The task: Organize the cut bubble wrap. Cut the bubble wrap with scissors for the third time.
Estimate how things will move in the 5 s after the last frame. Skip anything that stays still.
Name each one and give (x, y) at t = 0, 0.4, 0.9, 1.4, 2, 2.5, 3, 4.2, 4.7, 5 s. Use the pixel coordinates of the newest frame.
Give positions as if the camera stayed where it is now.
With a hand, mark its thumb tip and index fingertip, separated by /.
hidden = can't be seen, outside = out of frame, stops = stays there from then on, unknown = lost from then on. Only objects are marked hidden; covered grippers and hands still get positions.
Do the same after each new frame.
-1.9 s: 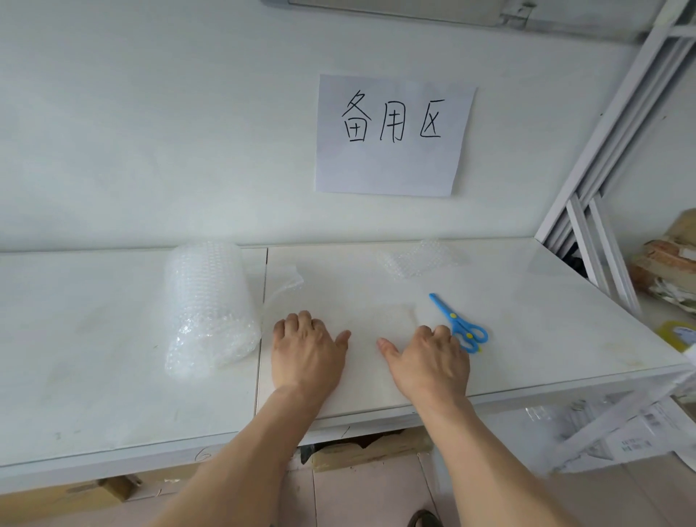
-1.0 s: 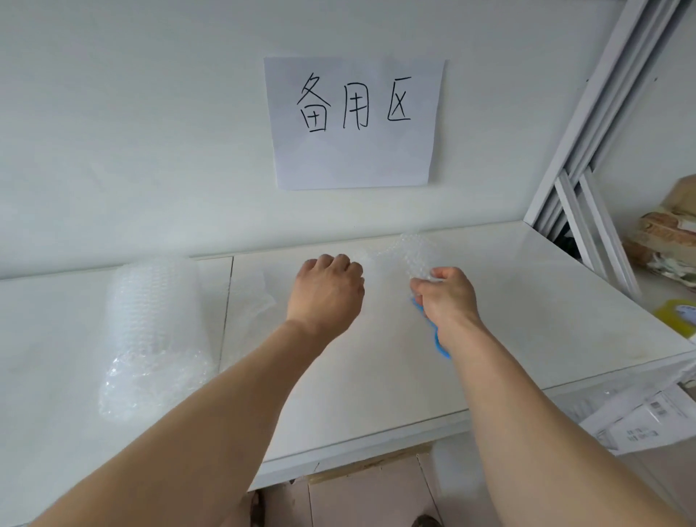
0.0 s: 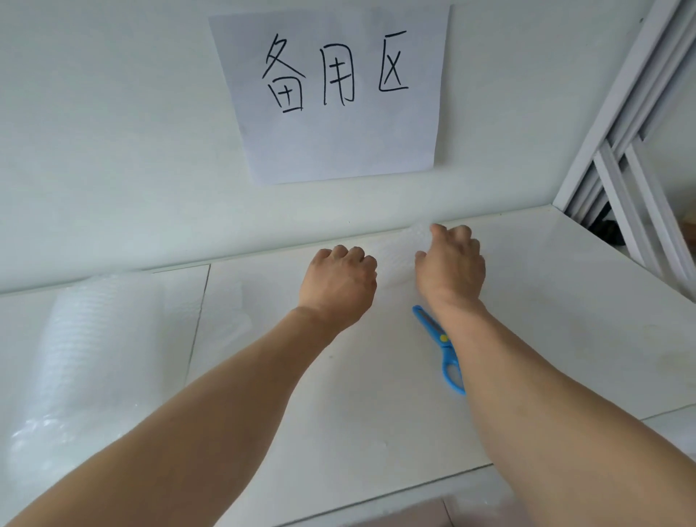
roll of clear bubble wrap: (92, 375) (92, 375) (79, 373) (37, 362) (33, 361) outside (8, 385) (13, 410) (56, 403) (64, 401)
left hand: (364, 272)/(356, 282) (279, 333)/(269, 343) (172, 343)/(185, 331) (157, 385)/(149, 385) (149, 411)/(145, 386) (160, 405)/(137, 385) (146, 396)/(142, 388) (165, 393)/(200, 426) (218, 385)/(226, 391) (219, 385)/(227, 391)
right hand: (430, 251)/(437, 234) (327, 307)/(330, 303) (219, 360)/(251, 354) (226, 347)/(235, 356) (246, 331)/(254, 339) (232, 346)/(236, 361) (209, 346)/(215, 368) (275, 362)/(267, 382) (406, 340)/(407, 363) (447, 362)/(447, 350)

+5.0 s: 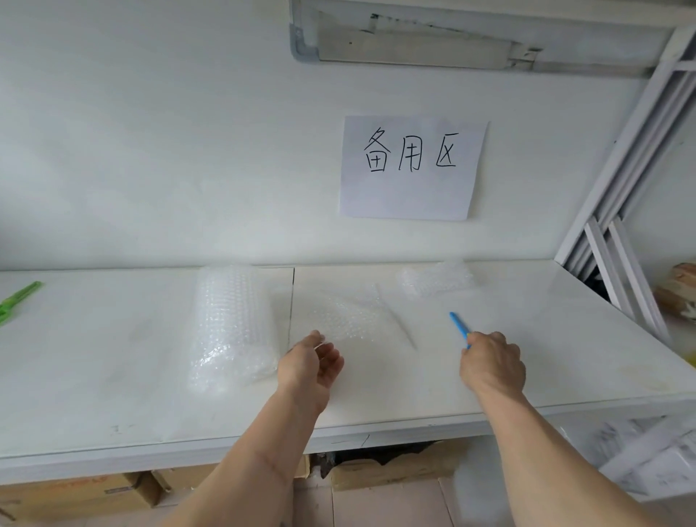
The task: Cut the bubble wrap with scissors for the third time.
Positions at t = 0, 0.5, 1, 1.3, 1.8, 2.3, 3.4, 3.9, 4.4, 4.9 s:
blue scissors: (471, 340) (453, 342) (397, 348) (375, 351) (340, 355) (332, 348) (333, 346) (332, 342) (331, 339) (331, 334)
left hand: (324, 335)/(328, 340) (322, 335)/(327, 341) (323, 335)/(325, 338) (318, 324)/(319, 326) (319, 328)/(317, 328) (317, 328)/(315, 329) (324, 329)/(314, 332) (324, 331)/(315, 332) (324, 325)/(325, 328) (323, 328)/(325, 329)
right hand: (472, 346)/(471, 342) (452, 348)/(466, 354) (392, 356)/(399, 347) (367, 354)/(370, 364) (332, 349)/(334, 369) (325, 342)/(326, 361) (325, 338)/(325, 359) (324, 334)/(325, 353) (324, 330)/(325, 353) (325, 324)/(328, 348)

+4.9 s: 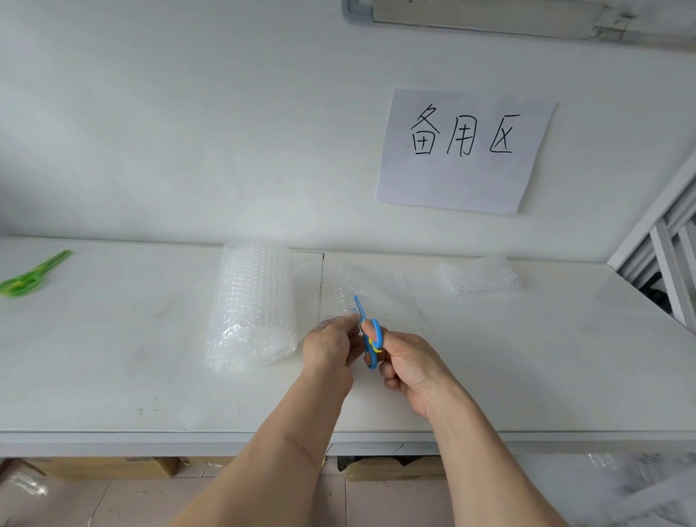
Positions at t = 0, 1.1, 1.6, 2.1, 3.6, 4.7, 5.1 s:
blue scissors: (369, 332) (368, 332) (367, 332) (371, 332) (366, 326) (369, 318) (372, 318)
right hand: (362, 321)/(362, 346) (360, 320)/(359, 345) (357, 321)/(357, 345) (362, 321)/(363, 342) (357, 317)/(359, 340) (360, 308)/(359, 330) (366, 308)/(363, 330)

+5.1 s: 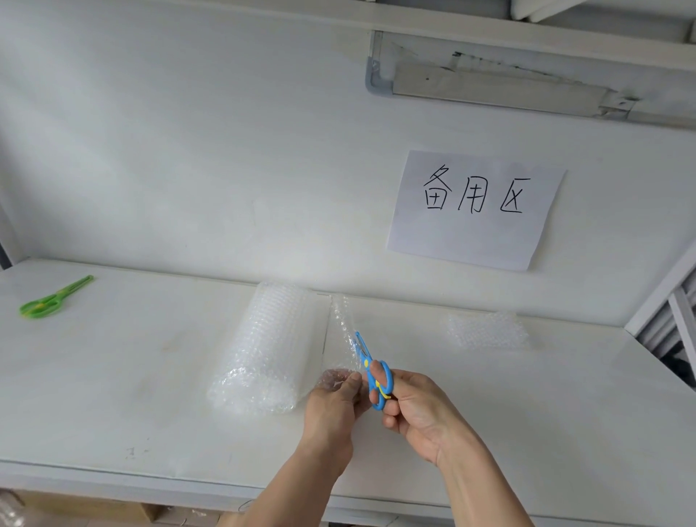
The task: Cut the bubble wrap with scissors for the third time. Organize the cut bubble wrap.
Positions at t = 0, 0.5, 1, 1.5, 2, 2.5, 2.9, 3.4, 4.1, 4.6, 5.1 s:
roll of clear bubble wrap: (266, 348) (272, 350) (275, 349) (275, 348) (278, 346) (281, 344) (281, 341) (281, 340) (288, 343) (292, 345) (294, 343)
blue scissors: (374, 372) (375, 360) (374, 351) (374, 340) (374, 326) (378, 316) (381, 305) (383, 303) (384, 317) (473, 392) (514, 414)
left hand: (358, 379)/(361, 384) (361, 379)/(362, 384) (360, 379)/(360, 380) (360, 382)/(359, 382) (360, 382)/(359, 384) (359, 383)/(359, 384) (360, 384)/(360, 386) (360, 383)/(359, 384) (358, 380)/(359, 382) (376, 369)/(370, 378) (420, 373)/(417, 391)
right hand: (368, 361)/(364, 383) (369, 349)/(366, 367) (366, 339)/(363, 356) (366, 329)/(363, 344) (364, 318)/(362, 332) (368, 306)/(366, 323) (371, 296)/(371, 314) (374, 294)/(372, 309) (375, 310)/(382, 323) (465, 404)/(485, 406) (503, 430)/(528, 427)

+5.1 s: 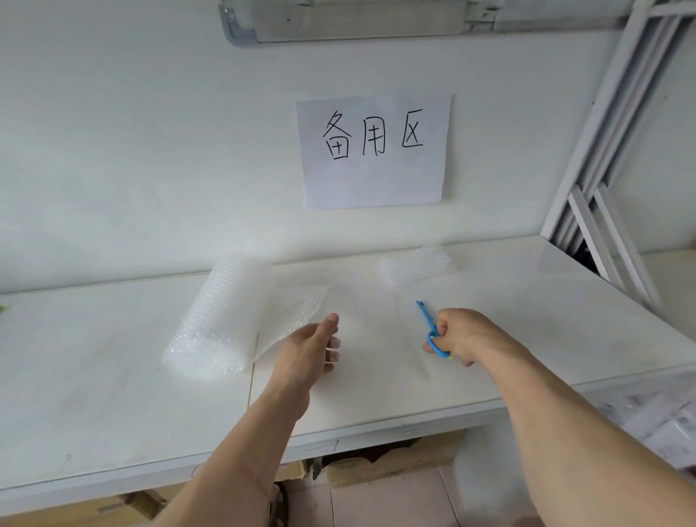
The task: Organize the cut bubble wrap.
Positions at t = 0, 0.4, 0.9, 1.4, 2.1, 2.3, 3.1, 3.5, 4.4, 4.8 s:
cut piece of bubble wrap: (375, 337) (375, 337) (366, 339) (367, 360) (373, 345) (371, 346) (378, 346) (375, 349) (385, 342) (384, 333)
left hand: (336, 314)/(340, 331) (331, 327)/(341, 333) (329, 361)/(329, 360) (328, 359)/(327, 360) (328, 335)/(326, 343) (326, 328)/(326, 334) (330, 339)/(336, 331) (327, 340)/(326, 319) (335, 341)/(323, 322) (336, 342)/(325, 329)
right hand: (429, 346)/(446, 337) (435, 340)/(433, 339) (433, 313)/(435, 310) (394, 351)/(380, 353) (385, 335)/(396, 331) (384, 327)/(402, 324) (390, 339)/(401, 318) (359, 349)/(367, 320) (371, 345)/(409, 343) (394, 339)/(398, 336)

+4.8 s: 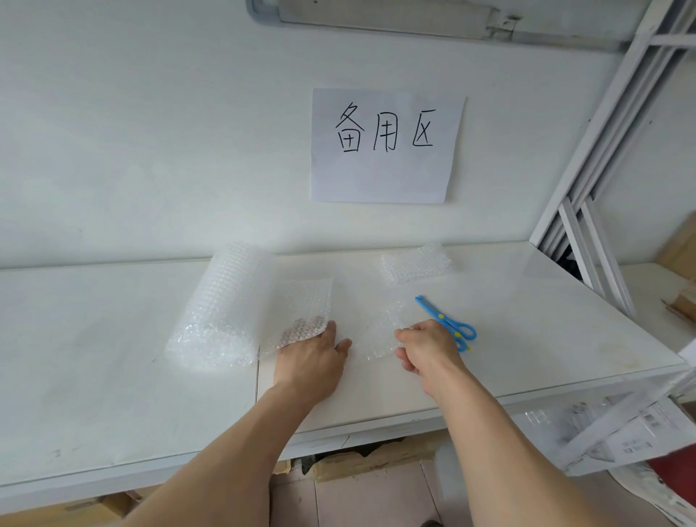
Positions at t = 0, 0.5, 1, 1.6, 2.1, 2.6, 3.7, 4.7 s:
cut piece of bubble wrap: (376, 329) (422, 272) (418, 253) (414, 261) (415, 259) (412, 260) (380, 267) (379, 266)
left hand: (344, 337)/(330, 323) (385, 272)/(379, 270) (389, 249)/(384, 250) (408, 274)/(391, 268) (406, 271)/(389, 262) (396, 263)/(379, 255) (368, 278)/(357, 266) (362, 261)/(358, 253)
right hand: (401, 335)/(406, 333) (449, 282)/(458, 273) (442, 249)/(450, 242) (437, 261)/(450, 252) (426, 265)/(446, 253) (432, 263)/(444, 259) (397, 271)/(409, 258) (395, 265)/(396, 259)

